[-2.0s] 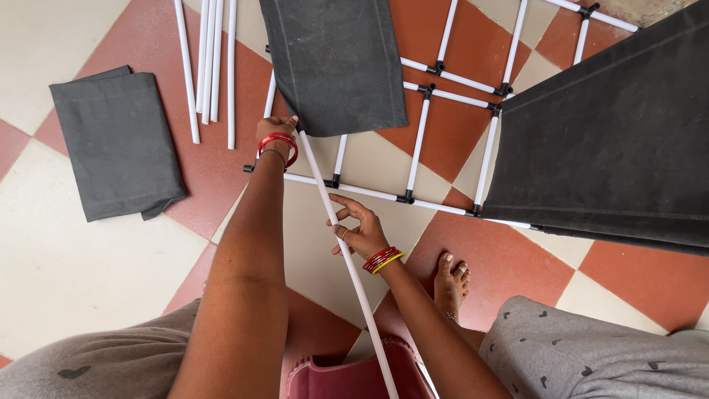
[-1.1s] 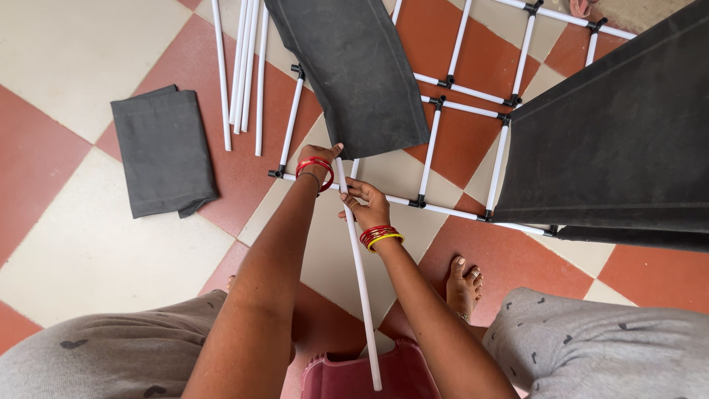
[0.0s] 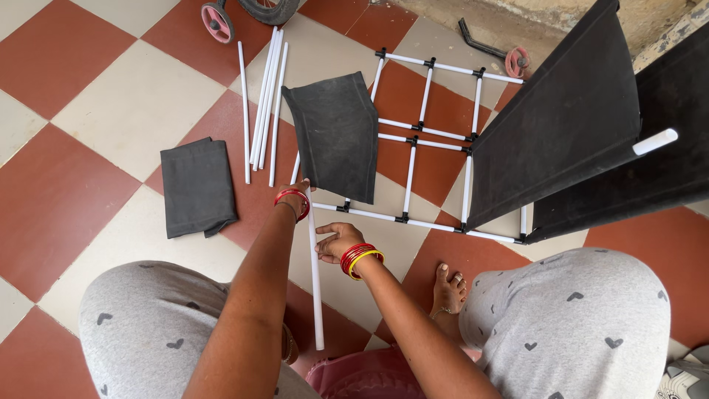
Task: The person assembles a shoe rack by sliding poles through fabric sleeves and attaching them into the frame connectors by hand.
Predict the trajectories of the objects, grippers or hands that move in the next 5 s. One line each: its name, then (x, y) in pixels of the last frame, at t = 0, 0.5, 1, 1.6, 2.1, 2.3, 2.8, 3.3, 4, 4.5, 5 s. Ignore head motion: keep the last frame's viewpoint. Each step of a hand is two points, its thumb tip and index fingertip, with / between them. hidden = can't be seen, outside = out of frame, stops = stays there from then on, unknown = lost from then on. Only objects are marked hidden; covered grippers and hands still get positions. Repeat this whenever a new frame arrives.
dark grey fabric shelf panel: (336, 133) (342, 141) (339, 146) (345, 144) (343, 133) (343, 131) (355, 143) (353, 149) (341, 151) (362, 136) (392, 103)
white plastic pole: (315, 264) (322, 266) (336, 251) (329, 240) (331, 229) (333, 230) (337, 231) (344, 237) (331, 221) (355, 211) (375, 203)
left hand: (306, 179)/(312, 188) (316, 193)/(320, 205) (323, 217)/(322, 222) (326, 198)/(324, 206) (314, 176)/(305, 182) (320, 169)/(316, 162) (336, 185)/(338, 190) (332, 195)/(323, 201) (325, 191)/(319, 192) (359, 189)/(352, 189) (377, 185)/(374, 177)
right hand: (313, 251)/(314, 234) (317, 243)/(319, 226) (327, 221)/(326, 215) (320, 221)/(323, 205) (328, 240)/(327, 226) (331, 243)/(330, 228) (333, 225)/(335, 216) (335, 223)/(338, 215) (330, 240)/(330, 230) (347, 221)/(351, 212) (365, 211)/(374, 202)

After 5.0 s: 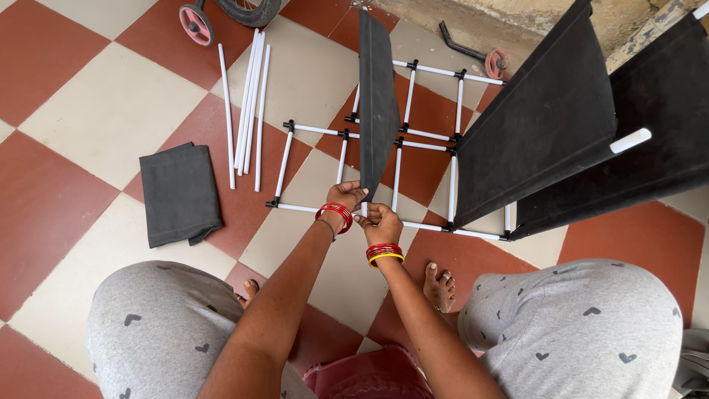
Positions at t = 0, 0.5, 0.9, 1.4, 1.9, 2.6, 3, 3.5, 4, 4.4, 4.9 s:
dark grey fabric shelf panel: (378, 109) (347, 122) (336, 134) (330, 124) (334, 131) stops
white plastic pole: (364, 208) (342, 212) (330, 219) (317, 222) stops
white plastic pole: (260, 116) (260, 116) (260, 116) (260, 116) (252, 122) (258, 125) (265, 121) (278, 146) (333, 136) (348, 151) (347, 185)
left hand: (367, 190)/(363, 183) (339, 195)/(336, 191) (323, 205)/(319, 200) (292, 211)/(298, 202) (261, 196)/(259, 181) (263, 188)/(253, 186) (271, 193)/(268, 194) (289, 207)/(291, 212) (337, 226)/(345, 227) (338, 226)/(347, 235) (348, 201)/(348, 205)
right hand: (358, 217)/(366, 208) (334, 213)/(340, 207) (320, 215)/(327, 210) (323, 228)/(318, 208) (303, 208)/(298, 192) (313, 213)/(308, 205) (311, 214)/(307, 206) (316, 208)/(312, 200) (338, 208)/(334, 200) (355, 222)/(351, 209) (350, 242)/(348, 232)

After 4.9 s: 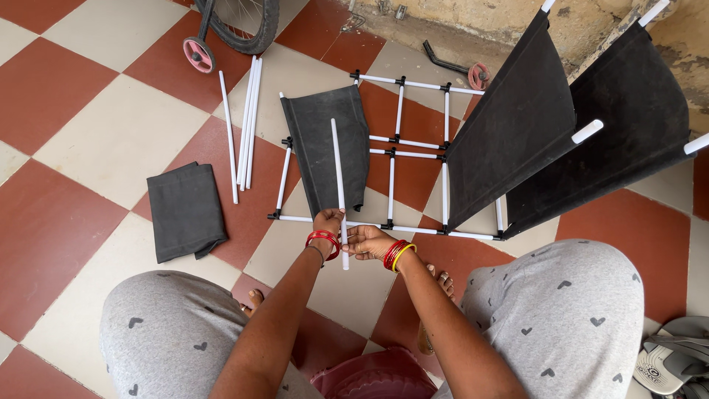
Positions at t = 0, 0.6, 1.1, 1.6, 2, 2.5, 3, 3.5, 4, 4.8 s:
dark grey fabric shelf panel: (327, 146) (327, 146) (327, 146) (325, 143) (320, 139) (319, 134) (264, 150) (259, 143) stops
white plastic pole: (281, 95) (281, 95) (281, 95) (280, 82) (273, 76) (230, 92) (190, 107) (271, 233) stops
white plastic pole: (340, 194) (368, 219) (364, 211) (357, 195) (353, 184) (348, 188) (332, 188) (337, 181) (349, 185) (400, 202)
left hand: (342, 209)/(343, 213) (365, 228)/(369, 236) (348, 215)/(348, 215) (317, 211)/(315, 205) (312, 218)/(298, 215) (313, 207)/(304, 205) (271, 226)/(265, 224) (288, 186)/(282, 183) (324, 172)/(324, 176) (319, 178)/(328, 165)
right hand: (345, 247)/(342, 237) (368, 206)/(368, 203) (364, 208)/(363, 199) (358, 213)/(359, 200) (356, 214)/(358, 202) (353, 219)/(354, 206) (343, 219)/(341, 204) (358, 209)/(351, 196) (374, 207)/(366, 197) (407, 215)/(405, 209)

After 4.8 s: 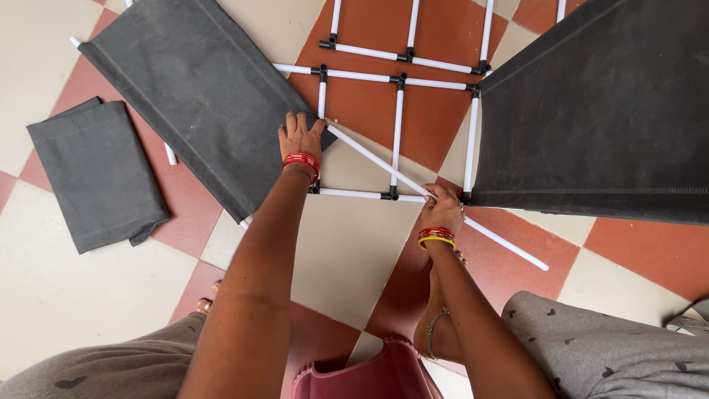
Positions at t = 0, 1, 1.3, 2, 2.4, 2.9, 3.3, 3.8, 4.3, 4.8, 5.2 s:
dark grey fabric shelf panel: (205, 100) (202, 99) (196, 93) (183, 75) (141, 74) (51, 87) (47, 134) (69, 159) (87, 158) (68, 174) (71, 177)
white plastic pole: (245, 225) (245, 225) (245, 225) (245, 234) (257, 234) (243, 246) (278, 216) (280, 225) (291, 213) (294, 225) (290, 236)
white plastic pole: (427, 194) (430, 201) (423, 198) (389, 193) (366, 181) (361, 153) (389, 109) (388, 95) (393, 94) (398, 83) (397, 77)
left hand: (308, 140)/(319, 119) (310, 146)/(326, 128) (312, 130)/(323, 120) (256, 145)/(257, 132) (204, 148)/(197, 131) (177, 176)/(167, 158) (206, 168)/(194, 158) (225, 157)/(209, 149) (234, 146)/(222, 140) (242, 154)/(246, 142) (219, 156)/(213, 138)
right hand: (428, 196)/(426, 188) (426, 203)/(423, 195) (414, 198)/(412, 190) (388, 197)/(385, 187) (365, 184)/(357, 176) (361, 155)/(351, 152) (385, 115)/(364, 109) (377, 111)/(359, 106) (366, 114)/(349, 107) (360, 107)/(350, 101) (365, 97)/(353, 88)

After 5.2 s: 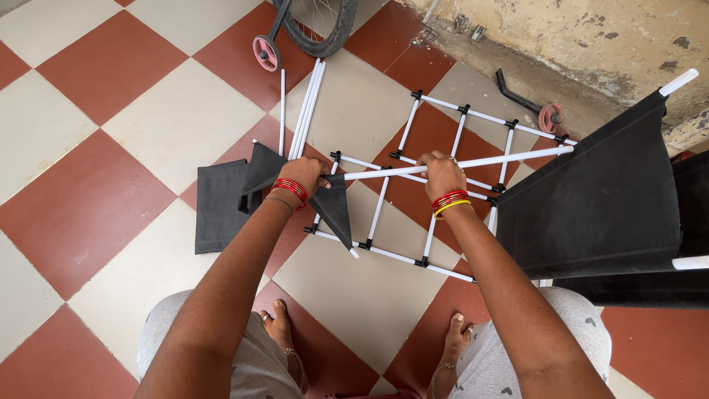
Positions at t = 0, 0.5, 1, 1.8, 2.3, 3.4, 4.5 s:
dark grey fabric shelf panel: (269, 172) (261, 165) (277, 175) (288, 194) (288, 189) (271, 205) (276, 216)
white plastic pole: (354, 253) (358, 244) (369, 254) (374, 242) (377, 234) (389, 220) (399, 212)
white plastic pole: (449, 165) (450, 168) (451, 171) (445, 177) (437, 172) (427, 175) (406, 173)
left hand: (329, 187)/(327, 177) (333, 176)/(331, 172) (349, 181)/(346, 176) (362, 184)/(362, 180) (353, 179)/(352, 173) (365, 187)/(365, 182) (374, 187)/(372, 179)
right hand: (427, 173)/(420, 167) (428, 172)/(421, 168) (415, 176)/(408, 173) (382, 188)/(381, 179) (423, 177)/(422, 171) (396, 184)/(397, 171) (436, 187)/(432, 156)

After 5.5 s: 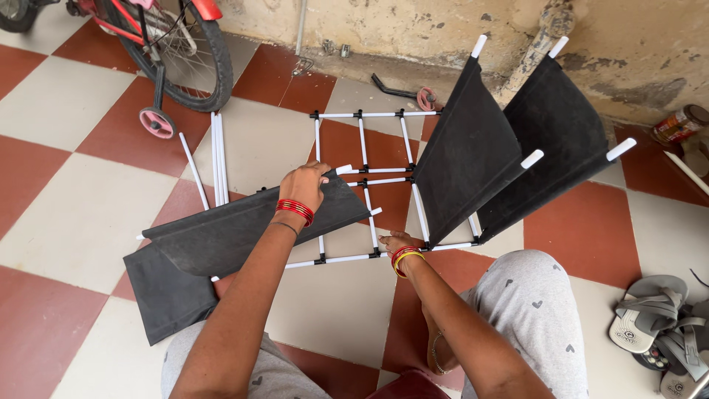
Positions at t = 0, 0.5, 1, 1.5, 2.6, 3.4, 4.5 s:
dark grey fabric shelf panel: (244, 231) (321, 218) (345, 191) (387, 187) (405, 183) (404, 185) (401, 169)
white plastic pole: (376, 212) (416, 208) (423, 159) (450, 133) (458, 140) (457, 141) (453, 123)
white plastic pole: (343, 170) (349, 164) (325, 108) (346, 118) (349, 111) (351, 113) hidden
left hand: (319, 180)/(327, 172) (328, 174)/(337, 165) (321, 129)/(317, 120) (351, 138)/(340, 130) (351, 126)/(352, 111) (350, 127)/(352, 112) (369, 62)/(379, 54)
right hand: (379, 238)/(389, 233) (393, 224)/(416, 202) (408, 167)/(414, 170) (437, 142)/(451, 140) (446, 152)/(466, 140) (445, 153)/(466, 139) (442, 135)/(458, 130)

